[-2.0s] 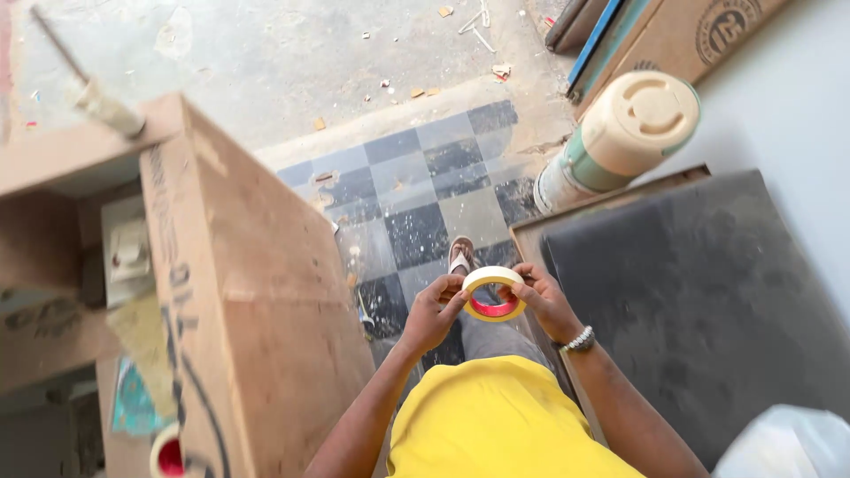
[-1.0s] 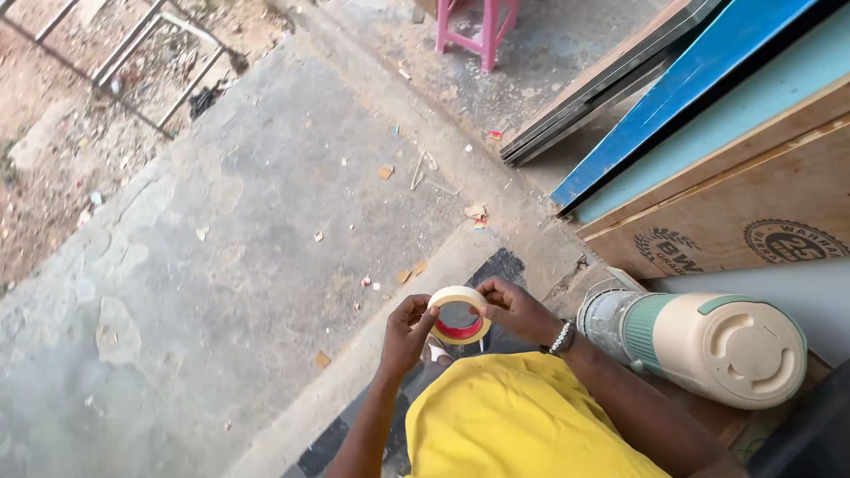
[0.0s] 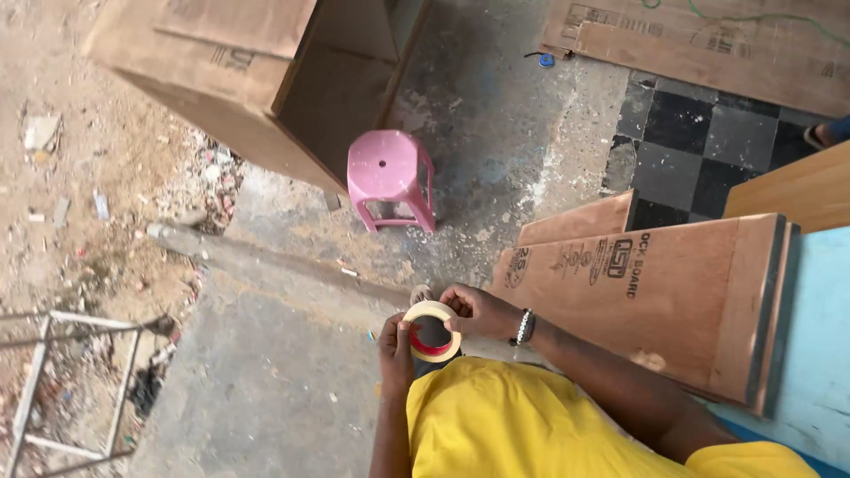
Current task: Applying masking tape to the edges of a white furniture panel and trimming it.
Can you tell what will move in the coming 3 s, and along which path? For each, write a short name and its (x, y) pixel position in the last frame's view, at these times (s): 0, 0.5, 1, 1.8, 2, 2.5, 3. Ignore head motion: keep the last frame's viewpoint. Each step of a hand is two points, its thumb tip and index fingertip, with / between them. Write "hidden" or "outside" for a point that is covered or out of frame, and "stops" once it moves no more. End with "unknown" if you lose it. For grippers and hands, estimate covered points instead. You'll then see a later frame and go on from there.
masking tape roll with red core: (432, 331) (491, 122) outside outside outside outside outside
left hand: (404, 324)/(412, 319) (488, 108)/(484, 98) outside outside outside outside outside
right hand: (446, 325)/(440, 310) (505, 140)/(502, 136) outside outside outside outside outside

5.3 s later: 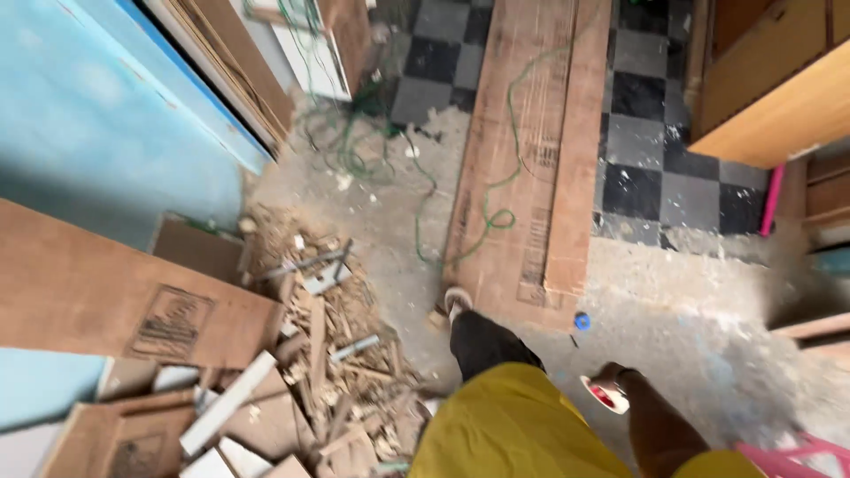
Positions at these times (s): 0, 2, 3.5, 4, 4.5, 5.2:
masking tape roll with red core: (604, 394) (480, 167) outside outside outside outside
short plywood strip: hidden (449, 176) hidden hidden outside outside
left hand: (349, 442)/(343, 443) (446, 170)/(444, 170) unknown
right hand: (585, 387)/(593, 390) (476, 190)/(479, 186) outside outside outside outside

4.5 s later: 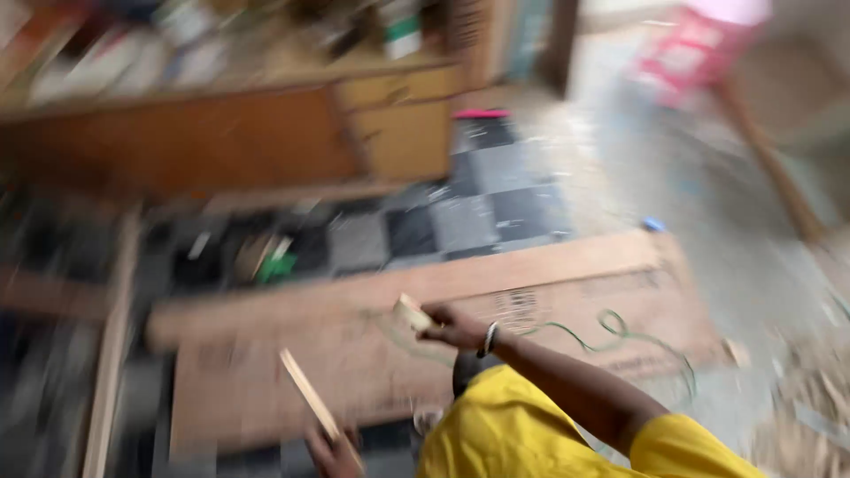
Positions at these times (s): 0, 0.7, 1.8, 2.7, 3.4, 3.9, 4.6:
masking tape roll with red core: (414, 316) (154, 339) outside (70, 288) (166, 327) (165, 339) (157, 329)
short plywood strip: (309, 394) (96, 323) outside (42, 242) (171, 289) (165, 311) (159, 308)
left hand: (320, 414)/(322, 407) (147, 336)/(140, 333) outside (34, 278)/(29, 264) (156, 323)/(160, 318) (160, 339)/(165, 331) (162, 339)/(160, 329)
right hand: (419, 332)/(415, 323) (193, 357)/(172, 355) outside (78, 315)/(66, 306) (161, 362)/(166, 347) (161, 374)/(165, 360) (154, 341)/(151, 325)

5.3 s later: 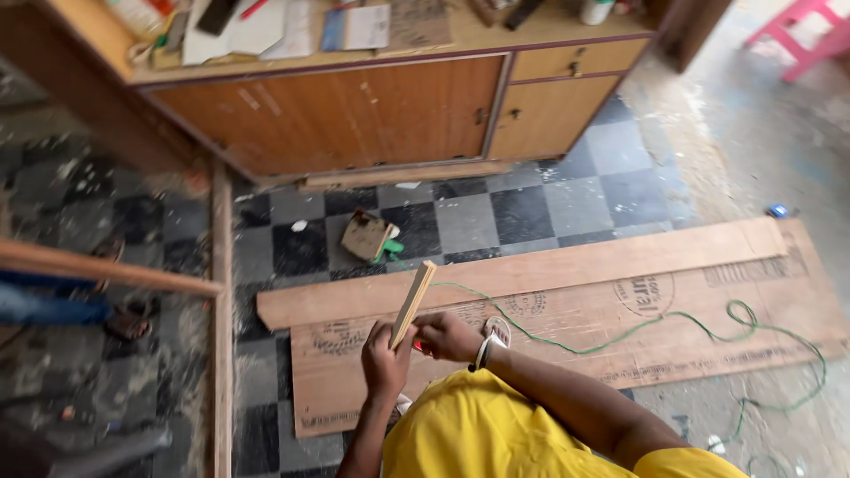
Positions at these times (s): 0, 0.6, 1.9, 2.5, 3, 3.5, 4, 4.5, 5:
masking tape roll with red core: (421, 343) (438, 287) (397, 320) (394, 323) (407, 331) (422, 340) (448, 336) (567, 318) (732, 346)
short plywood strip: (412, 305) (362, 299) (361, 326) (385, 342) (365, 380) (370, 387) (405, 363) (492, 317) (657, 310)
left hand: (412, 328)/(405, 332) (372, 324)/(368, 330) (357, 336)/(357, 322) (386, 343)/(370, 316) (393, 350)/(398, 327) (388, 348)/(388, 331) (403, 342)/(408, 329) (516, 294)/(512, 301) (691, 313)/(682, 312)
right hand: (421, 330)/(407, 333) (430, 282)/(427, 254) (393, 321)/(377, 284) (402, 329)/(383, 305) (416, 360)/(390, 303) (418, 348)/(407, 309) (450, 348)/(433, 312) (567, 327)/(563, 297) (731, 354)/(728, 327)

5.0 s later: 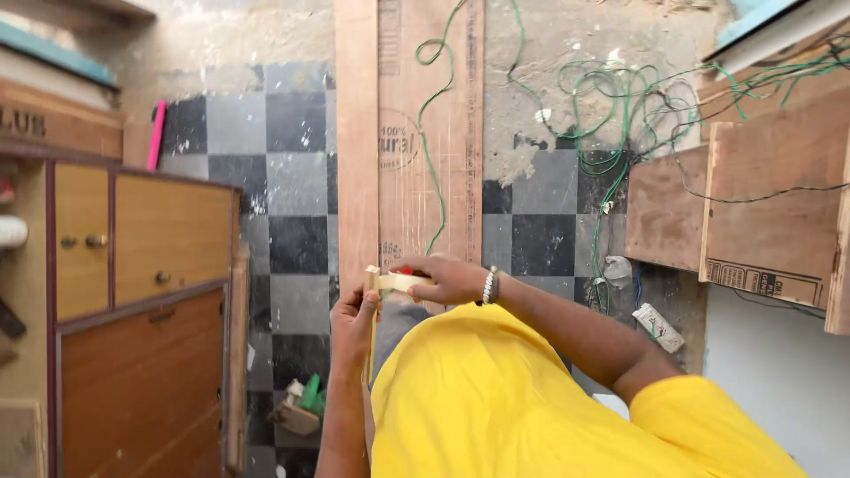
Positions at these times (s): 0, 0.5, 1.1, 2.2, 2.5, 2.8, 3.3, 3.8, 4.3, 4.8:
masking tape roll with red core: (409, 280) (411, 164) (541, 1) outside outside outside outside outside outside outside
short plywood strip: (369, 325) (352, 209) outside hidden hidden hidden hidden hidden hidden hidden
left hand: (376, 293)/(379, 284) (358, 175)/(365, 180) outside outside outside outside outside outside outside outside
right hand: (414, 293)/(393, 270) (415, 172)/(405, 153) (535, 1)/outside outside outside outside outside outside outside outside

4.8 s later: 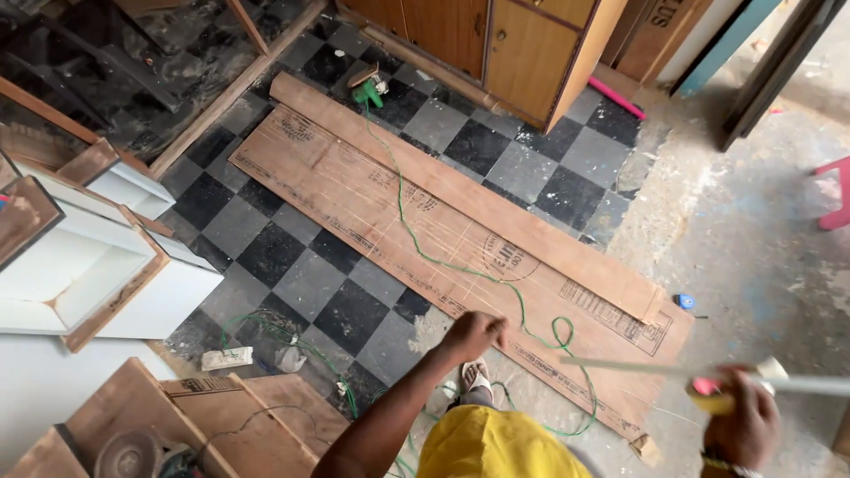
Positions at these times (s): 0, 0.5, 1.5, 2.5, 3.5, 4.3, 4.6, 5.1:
masking tape roll with red core: (717, 392) (553, 292) (745, 133) (817, 36) outside outside outside outside
long thin grey laminate strip: (717, 378) (561, 276) (642, 157) (798, 51) outside outside outside outside
left hand: (511, 329)/(504, 343) (508, 308)/(511, 317) (597, 138)/(590, 148) (844, 2)/(833, 12) outside outside outside outside
right hand: (737, 382)/(724, 380) (546, 289)/(543, 293) (751, 129)/(740, 133) (826, 29)/(809, 41) outside outside outside outside

